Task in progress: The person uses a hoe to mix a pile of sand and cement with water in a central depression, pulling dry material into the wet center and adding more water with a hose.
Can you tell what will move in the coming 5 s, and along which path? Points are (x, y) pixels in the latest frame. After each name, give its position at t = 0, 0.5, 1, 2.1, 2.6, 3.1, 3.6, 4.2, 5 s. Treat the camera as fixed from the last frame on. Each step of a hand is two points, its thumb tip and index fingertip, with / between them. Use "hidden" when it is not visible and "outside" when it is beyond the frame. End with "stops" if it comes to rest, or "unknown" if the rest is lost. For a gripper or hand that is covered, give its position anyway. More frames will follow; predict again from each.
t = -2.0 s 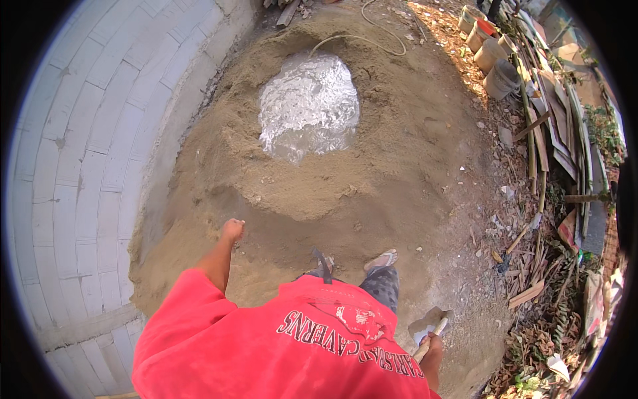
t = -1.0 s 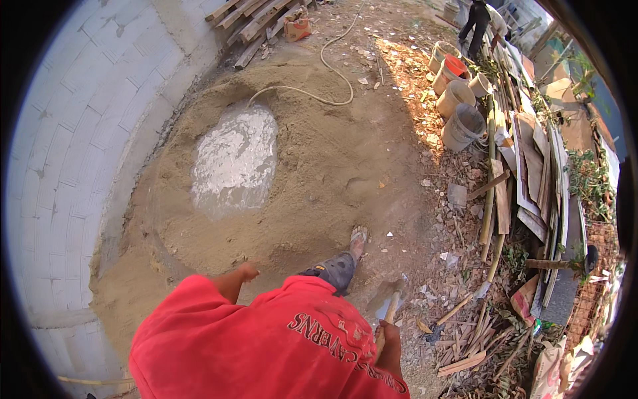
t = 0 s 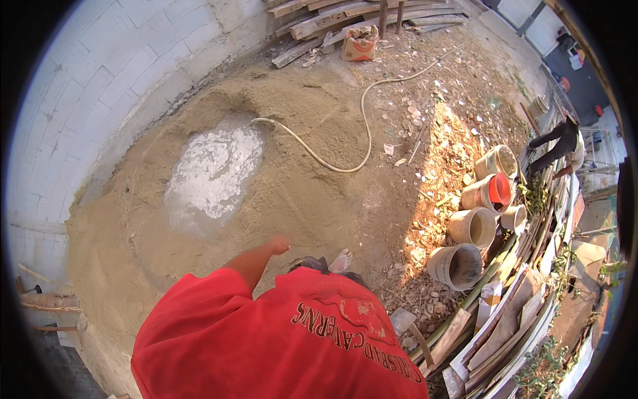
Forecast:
hoe with wooden handle: (393, 275) (455, 202) hidden (402, 50) (345, 27) (325, 39) (335, 42) (383, 77) (435, 173)
left hand: (298, 250)/(294, 248) (328, 215)/(325, 223) (408, 99)/(403, 103) (377, 50)/(371, 62) (366, 28)/(363, 34) (406, 63)/(406, 65) (400, 48)/(399, 53) (419, 89)/(419, 97) (430, 184)/(431, 183)
right hand: (386, 325)/(386, 330) (451, 219)/(451, 227) (462, 149)/(467, 154) (412, 55)/(415, 56) (362, 23)/(363, 23) (334, 31)/(334, 29) (335, 32)/(333, 32) (378, 54)/(372, 59) (412, 126)/(406, 137)

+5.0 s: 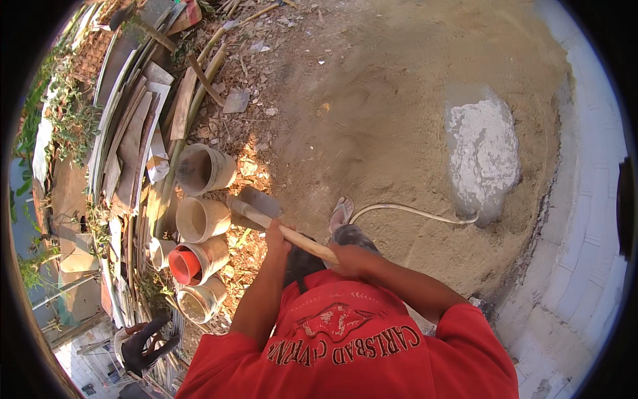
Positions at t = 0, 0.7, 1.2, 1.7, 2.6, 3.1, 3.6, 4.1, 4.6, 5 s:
hoe with wooden handle: (279, 229) (335, 138) (402, 140) (366, 117) (439, 115) (341, 72) (393, 83) (427, 66) (380, 64) (421, 61)
left hand: (279, 219)/(279, 221) (336, 134)/(335, 136) (410, 144)/(407, 145) (374, 118)/(371, 122) (461, 120)/(456, 126) (343, 75)/(341, 77) (398, 90)/(397, 90) (446, 71)/(439, 77) (381, 69)/(382, 70) (434, 70)/(432, 70)
right hand: (334, 268)/(335, 253) (341, 157)/(343, 160) (435, 171)/(437, 175) (386, 156)/(388, 160) (480, 163)/(478, 165) (349, 78)/(349, 82) (415, 93)/(416, 98) (466, 91)/(469, 97) (391, 70)/(391, 74) (452, 79)/(453, 86)

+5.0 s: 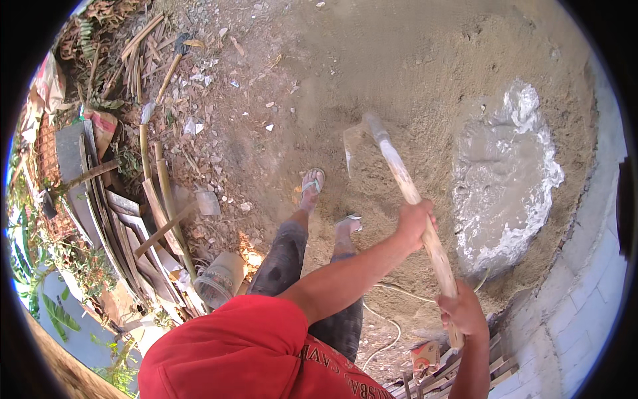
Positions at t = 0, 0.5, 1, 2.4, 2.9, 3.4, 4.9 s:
hoe with wooden handle: (410, 195) (334, 130) (358, 119) (408, 98) (382, 50) (382, 36) (473, 60)
left hand: (433, 205)/(430, 209) (352, 131)/(346, 138) (364, 112)/(362, 114) (416, 103)/(413, 104) (408, 66)/(398, 71) (391, 43)/(388, 44) (500, 79)/(484, 82)
right hand: (441, 300)/(445, 294) (363, 219)/(366, 214) (382, 162)/(384, 163) (428, 166)/(424, 171) (400, 154)/(398, 153) (391, 61)/(389, 69) (497, 160)/(494, 167)

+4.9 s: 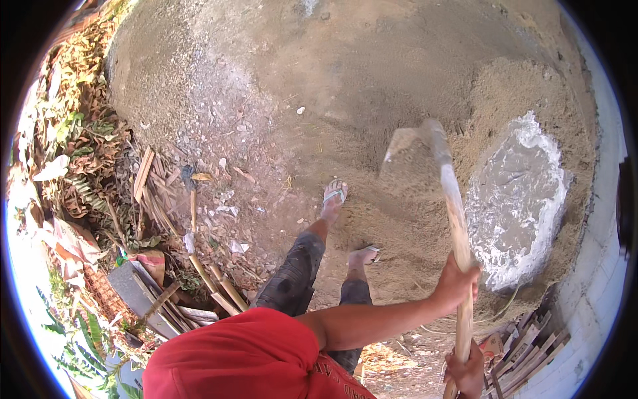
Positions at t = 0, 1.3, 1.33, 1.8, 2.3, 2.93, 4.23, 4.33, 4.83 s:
hoe with wooden handle: (459, 229) (435, 294) (426, 287) (394, 269) (430, 362) (275, 309) outside outside outside
left hand: (478, 258)/(467, 251) (448, 307)/(439, 305) (433, 290)/(425, 290) (393, 247)/(390, 251) (438, 311)/(430, 316) (305, 281)/(303, 278) outside outside outside
right hand: (450, 353)/(456, 343) (427, 372)/(433, 355) (418, 358)/(423, 342) (407, 308)/(409, 302) (440, 387)/(438, 377) (326, 365)/(324, 362) (394, 380)/(393, 377) (393, 381)/(392, 379) (406, 390)/(405, 390)

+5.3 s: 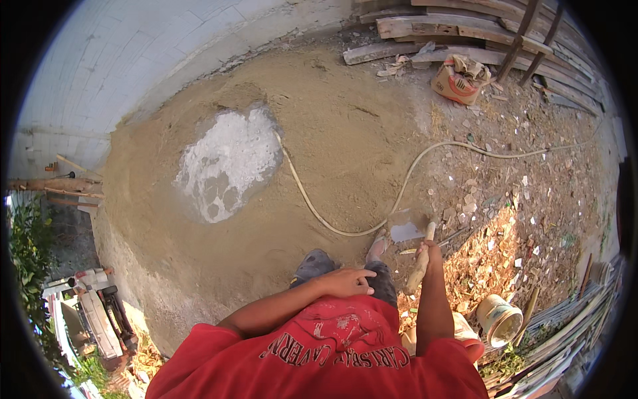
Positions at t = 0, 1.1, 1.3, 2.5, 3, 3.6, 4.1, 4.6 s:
hoe with wooden handle: (425, 251) (428, 103) (415, 103) (423, 99) stops
pale yellow water hose: (351, 234) (351, 234) (368, 226) (372, 151) (360, 177) (389, 173) (367, 196) (411, 197)
left hand: (368, 293)/(370, 273) (319, 214)/(314, 219) (304, 201)/(298, 208) (258, 125)/(265, 125) (286, 161)/(293, 161) (324, 288)/(332, 289) (287, 211)/(293, 211) (259, 150)/(282, 152)
right hand: (423, 239)/(422, 241) (445, 106)/(445, 105) (447, 97)/(444, 89) (314, 161)/(320, 152) (284, 163)/(292, 154) (310, 156)/(320, 156) (301, 165)/(311, 157) (326, 206)/(328, 192)

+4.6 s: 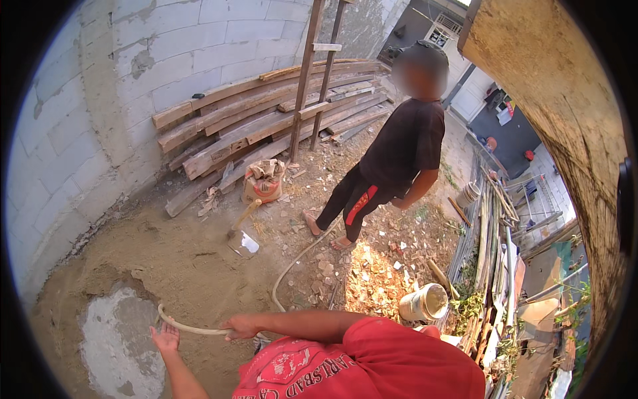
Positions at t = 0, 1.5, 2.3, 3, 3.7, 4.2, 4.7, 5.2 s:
pale yellow water hose: (275, 297) (262, 327) (250, 330) (184, 340) (205, 356) (183, 350) (220, 340) (198, 344)
left hand: (146, 327)/(164, 321) (137, 352)/(140, 354) (148, 369)/(155, 370) (92, 371)/(97, 368) (136, 352)/(142, 352) (100, 357)/(103, 362) (173, 332)/(174, 334) (140, 338)/(140, 343)
right hand: (226, 341)/(220, 332) (287, 330)/(295, 324) (305, 327)/(319, 313) (312, 294)/(313, 289) (300, 308)/(300, 304) (293, 307)/(294, 302) (326, 329)/(329, 325) (282, 315)/(285, 312)

